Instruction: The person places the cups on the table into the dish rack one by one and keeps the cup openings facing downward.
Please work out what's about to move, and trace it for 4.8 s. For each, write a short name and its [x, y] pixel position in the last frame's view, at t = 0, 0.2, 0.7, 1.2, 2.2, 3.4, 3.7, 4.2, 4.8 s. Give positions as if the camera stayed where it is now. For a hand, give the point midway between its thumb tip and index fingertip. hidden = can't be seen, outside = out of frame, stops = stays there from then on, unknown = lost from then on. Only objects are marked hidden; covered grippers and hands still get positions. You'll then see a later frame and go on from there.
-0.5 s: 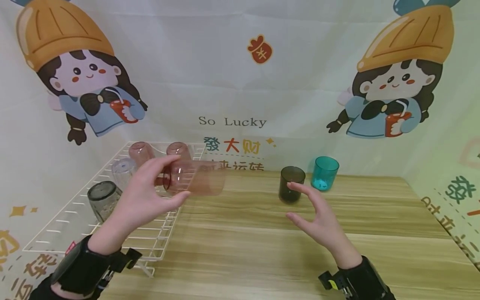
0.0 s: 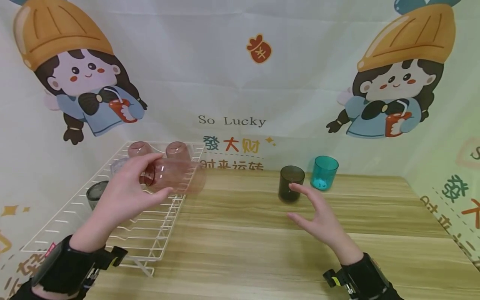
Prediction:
tall pink translucent cup: [175, 178] [161, 175] [155, 177] [152, 183] [153, 194] [157, 201] [157, 201] stops
left hand: [168, 173] [161, 171] [154, 171] [150, 176] [152, 189] [164, 195] [164, 193] [162, 178] [163, 176]
right hand: [281, 196] [283, 196] [290, 195] [291, 195] [291, 192] [288, 183] [286, 181] stops

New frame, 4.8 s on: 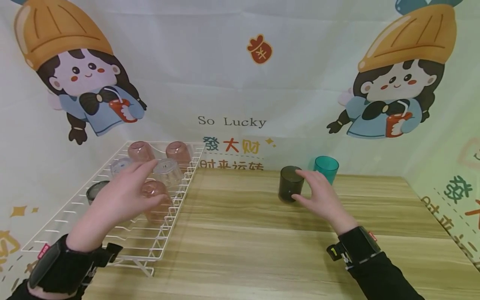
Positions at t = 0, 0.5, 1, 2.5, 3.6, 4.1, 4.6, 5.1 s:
smooth dark gray cup: [291, 184] [291, 184] [291, 184] [291, 186] [287, 179] [283, 177] [274, 178] [266, 178]
left hand: [163, 176] [162, 172] [164, 170] [196, 178] [227, 181] [231, 179] [234, 180] [240, 180]

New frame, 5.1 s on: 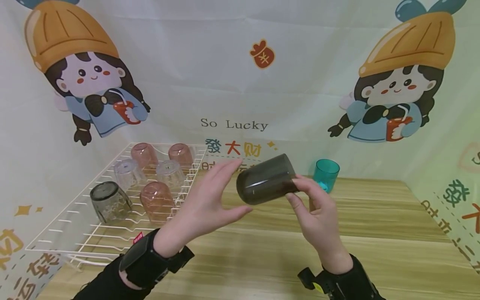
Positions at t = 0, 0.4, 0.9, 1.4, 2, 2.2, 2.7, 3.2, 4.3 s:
smooth dark gray cup: [267, 179] [264, 179] [260, 180] [239, 179] [221, 181] [215, 182] [192, 186] [177, 192] [122, 208]
left hand: [241, 181] [244, 182] [241, 183] [223, 181] [207, 182] [201, 183] [182, 184] [167, 188] [120, 199]
right hand: [277, 187] [276, 185] [275, 187] [281, 189] [292, 189] [294, 190] [299, 193] [303, 193] [308, 194]

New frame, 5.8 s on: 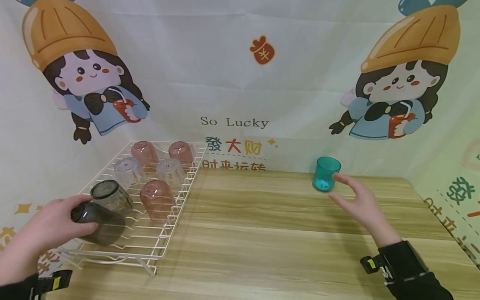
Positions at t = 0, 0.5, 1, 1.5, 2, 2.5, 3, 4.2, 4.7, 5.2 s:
smooth dark gray cup: [98, 223] [96, 225] [95, 224] [93, 225] [85, 226] stops
left hand: [100, 207] [94, 208] [93, 209] [93, 206] [93, 198] [94, 188] [103, 186] [133, 193] [147, 193] [159, 193]
right hand: [319, 182] [317, 180] [313, 179] [313, 175] [316, 173] [315, 171] [312, 172] [313, 173] [318, 179] [314, 182]

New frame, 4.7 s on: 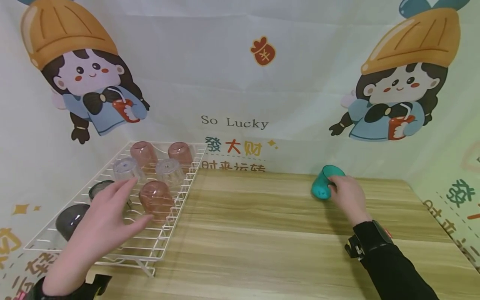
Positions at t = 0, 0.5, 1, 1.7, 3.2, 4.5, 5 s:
teal translucent cup: [328, 182] [323, 183] [311, 184] [298, 185] [263, 189] [242, 196] [226, 196]
left hand: [146, 194] [159, 194] [165, 192] [182, 191] [216, 192] [225, 195] [212, 193]
right hand: [317, 180] [314, 183] [306, 186] [294, 190] [270, 201] [260, 202] [265, 202]

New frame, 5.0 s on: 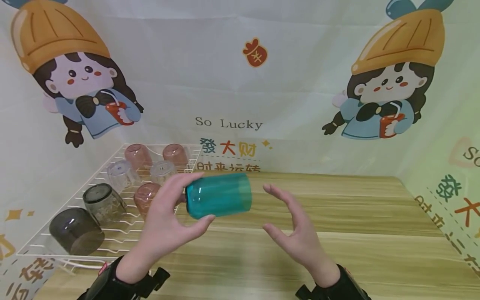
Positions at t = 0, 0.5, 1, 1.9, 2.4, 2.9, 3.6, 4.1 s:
teal translucent cup: [219, 196] [192, 195] [169, 198] [144, 206] [136, 215] [131, 222] [132, 230] [137, 233]
left hand: [206, 193] [183, 191] [162, 194] [142, 199] [136, 203] [132, 208] [133, 213] [138, 215]
right hand: [259, 201] [269, 202] [279, 201] [287, 203] [292, 206] [294, 206] [297, 208] [299, 207]

